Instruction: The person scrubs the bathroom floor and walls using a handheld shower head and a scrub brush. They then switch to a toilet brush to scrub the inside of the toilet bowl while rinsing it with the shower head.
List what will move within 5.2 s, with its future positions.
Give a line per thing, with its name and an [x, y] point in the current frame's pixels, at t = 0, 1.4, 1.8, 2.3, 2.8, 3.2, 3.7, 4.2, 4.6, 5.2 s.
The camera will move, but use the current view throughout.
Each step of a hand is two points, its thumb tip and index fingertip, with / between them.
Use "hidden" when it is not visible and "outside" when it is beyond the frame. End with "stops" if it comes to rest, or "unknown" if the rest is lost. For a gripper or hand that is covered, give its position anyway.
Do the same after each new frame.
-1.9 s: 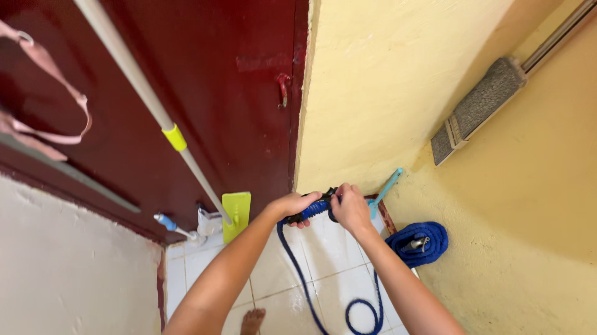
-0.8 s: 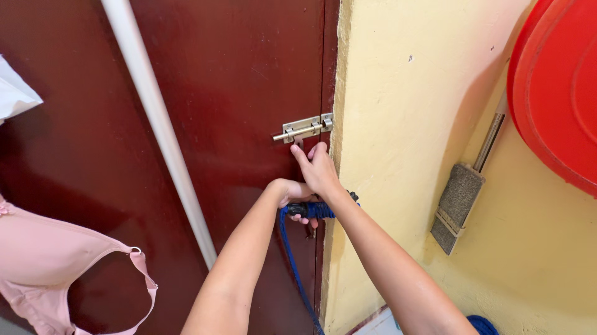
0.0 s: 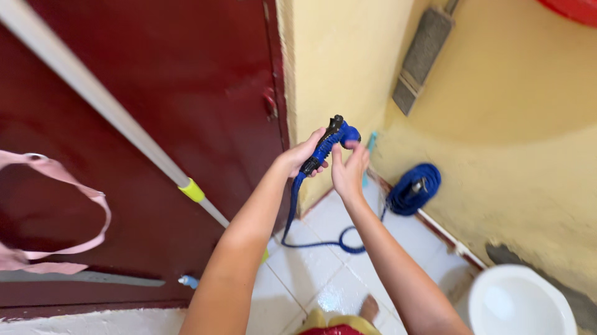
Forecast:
blue and black spray nozzle: [328, 142] [388, 219] [377, 221] [360, 236] [408, 313] outside outside outside outside [403, 291]
blue expandable hose: [297, 244] [313, 269] [310, 276] [296, 298] outside outside outside outside outside [338, 308]
left hand: [322, 128]/[328, 156] [275, 234]/[280, 230] [289, 230]/[295, 230] [300, 246]/[304, 253] [310, 273]/[316, 282] [329, 301]/[333, 309] [385, 287]/[397, 299] [356, 307]/[370, 313] [333, 316]/[348, 318] [333, 263]/[339, 265]
right hand: [334, 146]/[344, 146] [389, 226]/[383, 228] [382, 219]/[375, 230] [363, 235]/[358, 248] [415, 311]/[402, 322] outside outside outside outside [407, 293]/[395, 308]

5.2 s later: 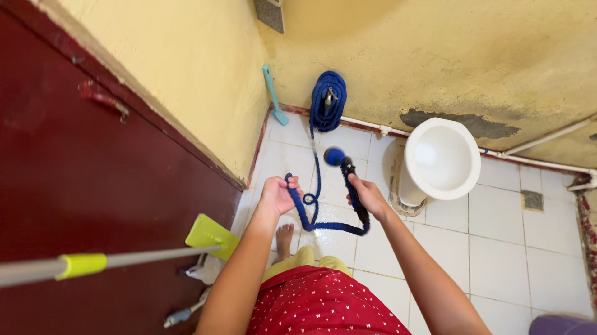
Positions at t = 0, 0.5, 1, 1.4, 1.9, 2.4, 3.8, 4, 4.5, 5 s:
blue and black spray nozzle: [348, 175] [312, 166] [338, 161] [353, 139] [356, 131] [349, 128] [403, 103] [415, 120] [407, 154] [378, 187]
blue expandable hose: [301, 212] [254, 138] [273, 153] [279, 137] [302, 105] [316, 98] [324, 86] [326, 86] [318, 96] [321, 113]
left hand: [284, 179]/[289, 178] [241, 100]/[250, 92] [275, 99]/[282, 103] [290, 89]/[299, 95] [321, 64]/[328, 73] [342, 64]/[347, 74] [348, 56]/[353, 65] [350, 48]/[357, 56] [348, 57]/[354, 66] [362, 76]/[367, 87]
right hand: [351, 176]/[347, 190] [311, 178]/[326, 177] [327, 167]/[346, 177] [343, 143]/[357, 156] [347, 133]/[358, 149] [339, 129]/[353, 143] [401, 105]/[387, 115] [413, 120]/[395, 127] [411, 155]/[391, 158] [386, 194]/[369, 185]

